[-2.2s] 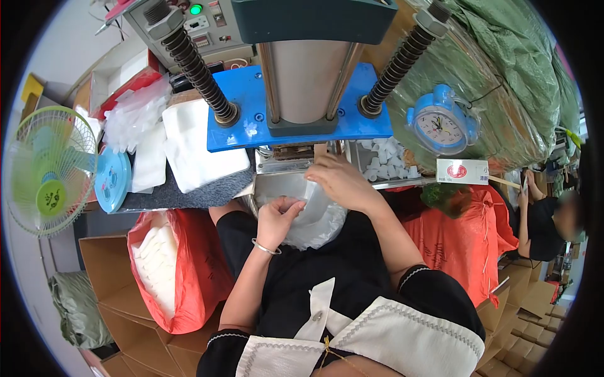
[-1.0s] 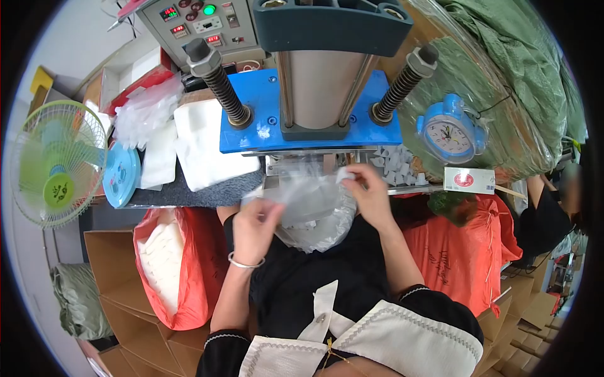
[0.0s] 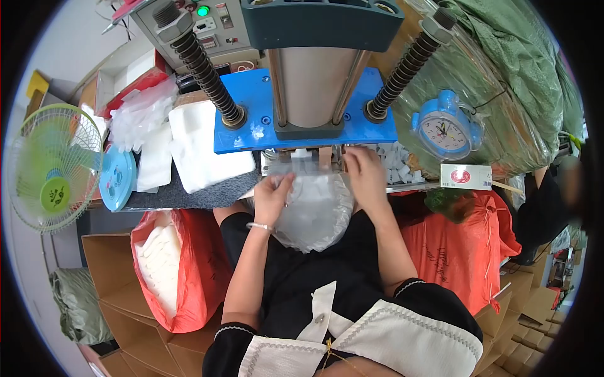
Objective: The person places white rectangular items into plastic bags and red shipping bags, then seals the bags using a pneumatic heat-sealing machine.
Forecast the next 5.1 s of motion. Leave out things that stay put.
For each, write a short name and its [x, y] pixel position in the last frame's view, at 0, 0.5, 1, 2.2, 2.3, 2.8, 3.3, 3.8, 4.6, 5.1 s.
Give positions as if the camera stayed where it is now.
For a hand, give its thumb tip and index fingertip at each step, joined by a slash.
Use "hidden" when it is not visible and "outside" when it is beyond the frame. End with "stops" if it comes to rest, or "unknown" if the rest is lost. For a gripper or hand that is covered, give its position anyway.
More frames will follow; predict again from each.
clear plastic pouch: [304, 187] [299, 174] hidden hidden hidden hidden hidden hidden hidden hidden
clear plastic pouch: hidden [228, 188] [311, 201] [299, 174] [299, 174] hidden hidden hidden hidden hidden
clear plastic pouch: hidden hidden hidden [262, 199] [305, 201] [310, 187] [297, 176] [297, 176] hidden hidden
clear plastic pouch: hidden hidden hidden hidden hidden hidden [233, 188] [306, 201] [299, 175] hidden
clear plastic pouch: hidden hidden hidden hidden hidden hidden hidden hidden [228, 185] [307, 197]
white plastic spout: hidden [366, 156] [316, 173] [304, 156] [303, 154] hidden hidden hidden hidden hidden
white plastic spout: hidden hidden hidden [355, 167] [334, 178] [303, 157] [303, 157] [303, 157] hidden hidden
white plastic spout: hidden hidden hidden hidden hidden hidden [373, 152] [312, 175] hidden hidden
left hand: [294, 176]/[294, 181] [265, 198]/[246, 177] [299, 206]/[294, 208] [270, 207]/[261, 209] [293, 213]/[284, 211] [299, 184]/[300, 189] [265, 195]/[249, 174] [297, 200]/[293, 201] [264, 196]/[245, 178] [304, 206]/[297, 207]
right hand: [347, 160]/[348, 151] [365, 161]/[366, 152] [322, 169]/[315, 161] [361, 168]/[359, 160] [342, 182]/[336, 172] [343, 165]/[339, 155] [370, 150]/[369, 141] [317, 174]/[312, 162] [362, 148]/[364, 140] [307, 179]/[312, 169]

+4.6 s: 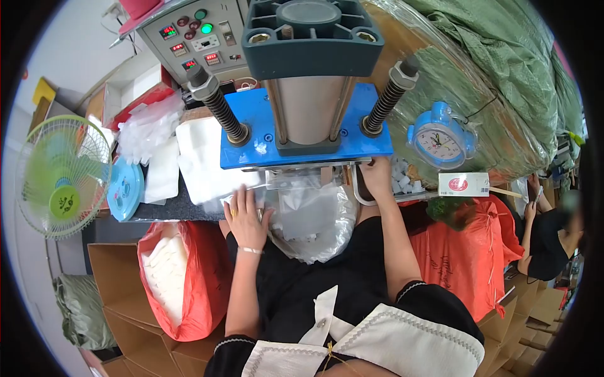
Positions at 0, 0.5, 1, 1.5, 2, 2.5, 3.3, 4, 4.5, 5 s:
clear plastic pouch: [234, 198] [310, 210] [310, 197] [301, 193] hidden hidden hidden hidden hidden hidden
clear plastic pouch: hidden hidden hidden [236, 206] [306, 208] [305, 209] [313, 197] [304, 193] hidden hidden
clear plastic pouch: hidden hidden hidden hidden hidden hidden hidden [235, 208] [291, 212] [306, 206]
white plastic spout: hidden hidden hidden hidden [326, 186] [317, 188] [307, 166] hidden hidden hidden
white plastic spout: hidden hidden hidden hidden hidden hidden hidden hidden [349, 175] [316, 180]
left hand: [269, 209]/[250, 191] [307, 218]/[300, 219] [299, 185]/[297, 189] [259, 208]/[257, 200] [290, 215]/[286, 217] [303, 218]/[304, 220] [297, 188]/[300, 185] [257, 206]/[255, 197] [286, 217]/[280, 216] [305, 208]/[308, 212]
right hand: [363, 161]/[364, 153] [309, 192]/[313, 182] [378, 167]/[381, 160] [368, 172]/[367, 162] [329, 184]/[328, 178] [311, 194]/[309, 187] [347, 169]/[351, 163] [359, 173]/[359, 165] [348, 179]/[347, 169] [320, 184]/[313, 176]

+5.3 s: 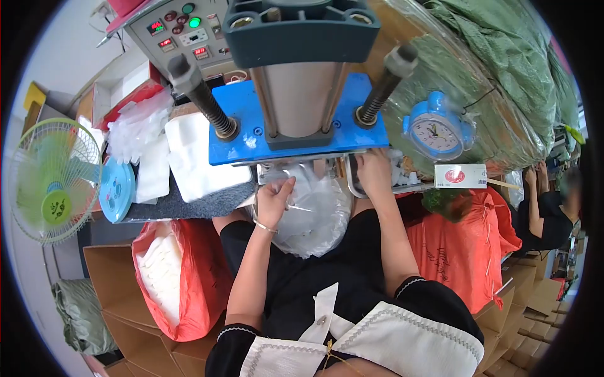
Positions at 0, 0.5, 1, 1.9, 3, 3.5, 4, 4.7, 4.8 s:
clear plastic pouch: hidden [224, 205] [303, 203] [296, 185] hidden hidden hidden hidden hidden
clear plastic pouch: hidden hidden hidden [232, 180] [300, 191] [294, 186] hidden hidden hidden
clear plastic pouch: hidden hidden hidden hidden hidden [223, 212] [298, 200] [304, 203] [303, 203]
white plastic spout: hidden hidden hidden hidden hidden [360, 160] [307, 178] stops
left hand: [292, 180]/[294, 188] [249, 205]/[245, 199] [295, 212]/[291, 213] [254, 176]/[232, 166] [286, 183]/[289, 190] [245, 210]/[238, 206] [293, 207]/[291, 208] [293, 204]/[292, 205] [294, 205]/[296, 206]
right hand: [362, 155]/[362, 147] [360, 161]/[361, 153] [328, 179]/[326, 171] [359, 167]/[355, 158] [359, 155]/[361, 143] [362, 161]/[360, 153] [309, 178]/[301, 170] stops

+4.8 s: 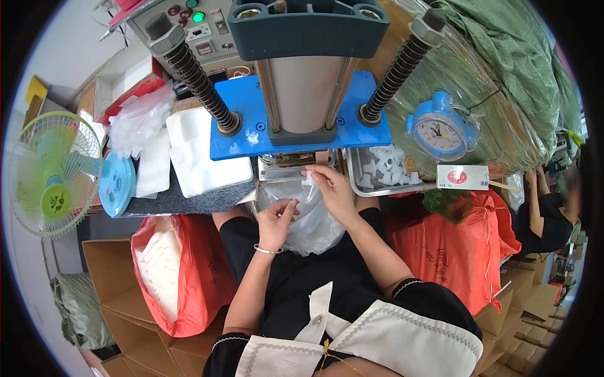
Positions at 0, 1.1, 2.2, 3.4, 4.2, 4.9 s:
clear plastic pouch: [304, 200] [307, 204] [294, 181] hidden hidden hidden
clear plastic pouch: hidden hidden [301, 208] [304, 201] [295, 181] hidden
clear plastic pouch: hidden hidden hidden hidden [227, 201] [300, 191]
white plastic spout: hidden hidden hidden hidden [369, 155] [296, 159]
left hand: [295, 202]/[296, 204] [293, 202]/[297, 198] [237, 202]/[234, 191] [298, 203]/[298, 204] [251, 204]/[241, 197] [288, 182]/[290, 192]
right hand: [313, 174]/[308, 167] [313, 179]/[315, 170] [297, 223]/[298, 218] [309, 184]/[301, 169] [366, 157]/[370, 151] [339, 167]/[342, 155]

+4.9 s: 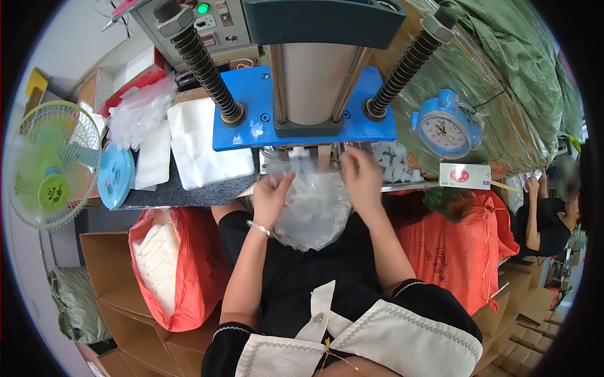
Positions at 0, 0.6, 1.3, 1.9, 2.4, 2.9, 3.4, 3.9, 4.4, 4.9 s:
clear plastic pouch: hidden [230, 193] [308, 192] [306, 193] [298, 177] [289, 180] hidden hidden hidden hidden
clear plastic pouch: hidden hidden hidden hidden hidden [221, 201] [300, 191] [296, 170] [296, 170] hidden
clear plastic pouch: hidden hidden hidden hidden hidden hidden hidden [221, 169] [288, 196] [310, 192]
white plastic spout: hidden [360, 157] [322, 166] [312, 173] hidden hidden hidden hidden hidden hidden
white plastic spout: hidden hidden hidden hidden hidden [366, 157] [307, 170] hidden hidden hidden
white plastic spout: hidden hidden hidden hidden hidden hidden hidden hidden [338, 168] [324, 160]
left hand: [289, 176]/[291, 186] [240, 199]/[239, 201] [297, 196]/[298, 197] [302, 198]/[304, 199] [291, 172]/[288, 174] [245, 193]/[241, 192] [298, 192]/[301, 195] [255, 168]/[230, 151] [277, 206]/[270, 207] [303, 203]/[306, 205]
right hand: [342, 162]/[345, 150] [362, 157]/[366, 150] [325, 164]/[325, 153] [313, 173]/[313, 165] [374, 164]/[374, 155] [365, 160]/[366, 155] [314, 168]/[309, 159] [361, 150]/[360, 142] [344, 175]/[339, 158] [329, 163]/[325, 147]

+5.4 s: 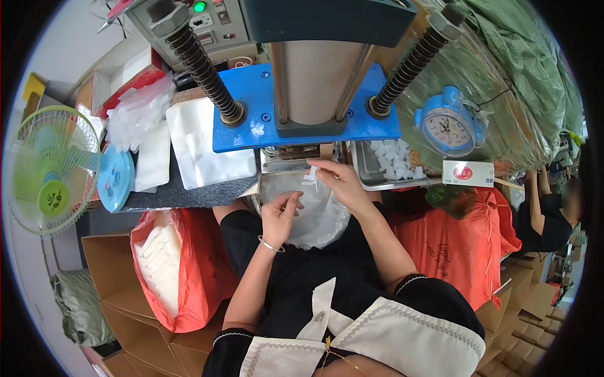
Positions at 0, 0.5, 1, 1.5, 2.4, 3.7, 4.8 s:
clear plastic pouch: [308, 198] [313, 192] [304, 181] [291, 176] hidden hidden hidden
clear plastic pouch: hidden hidden hidden [230, 179] [307, 183] hidden hidden
white plastic spout: [311, 173] [323, 168] [302, 154] hidden hidden hidden hidden
left hand: [296, 195]/[301, 195] [296, 197]/[300, 199] [289, 178]/[293, 185] [259, 184]/[240, 170] [298, 182]/[299, 188] [304, 189]/[305, 195] [306, 206]/[301, 206]
right hand: [319, 171]/[312, 159] [330, 164]/[323, 153] [337, 160]/[337, 149] [363, 147]/[363, 142] [339, 162]/[339, 152] [328, 170]/[323, 154] [322, 181]/[317, 176]

